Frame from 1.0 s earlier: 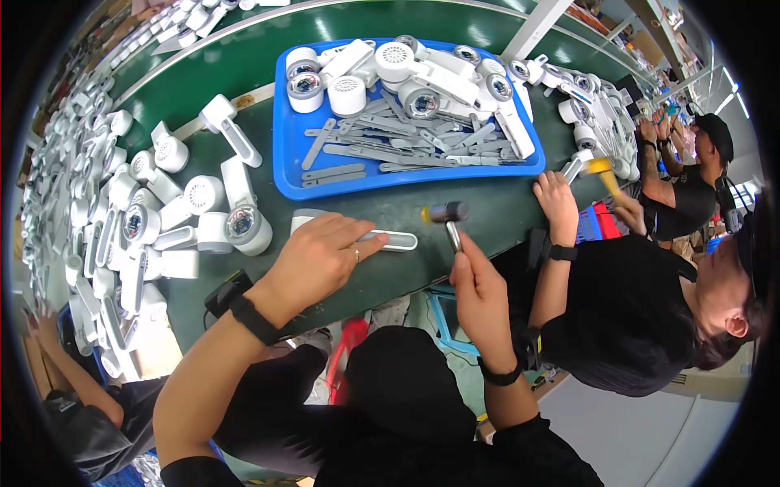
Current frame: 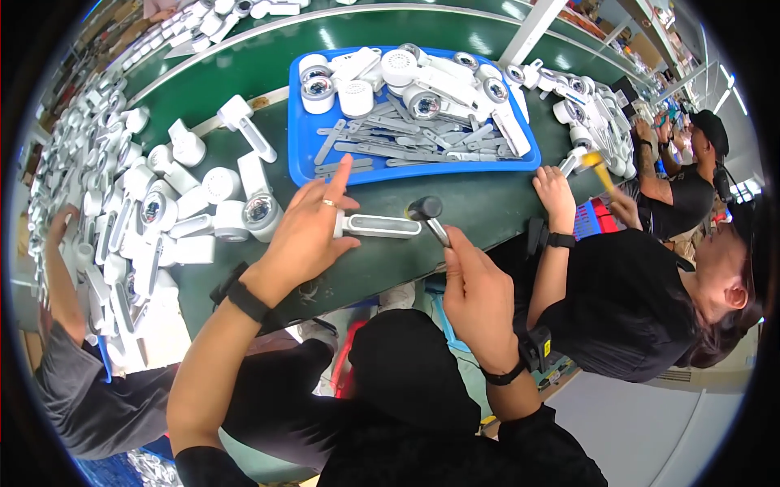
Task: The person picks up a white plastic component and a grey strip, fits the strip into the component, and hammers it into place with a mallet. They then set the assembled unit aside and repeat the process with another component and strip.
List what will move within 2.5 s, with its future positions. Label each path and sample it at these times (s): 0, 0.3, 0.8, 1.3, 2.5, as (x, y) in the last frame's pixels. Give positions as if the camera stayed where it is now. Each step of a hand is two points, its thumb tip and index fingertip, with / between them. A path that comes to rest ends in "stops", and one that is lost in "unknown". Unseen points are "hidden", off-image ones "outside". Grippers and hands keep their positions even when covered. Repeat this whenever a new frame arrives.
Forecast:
small mallet with metal handle: (430, 217) (394, 215) (443, 186) (430, 172) (422, 165)
white plastic fan body with grey strip: (357, 225) (361, 222) (350, 222) (143, 142) hidden
left hand: (352, 240)/(354, 155) (350, 234)/(342, 154) (335, 238)/(359, 175) (150, 184)/(126, 150) unknown
right hand: (444, 254)/(442, 229) (419, 250)/(415, 228) (451, 223)/(440, 214) (444, 197)/(430, 193) (441, 194)/(425, 188)

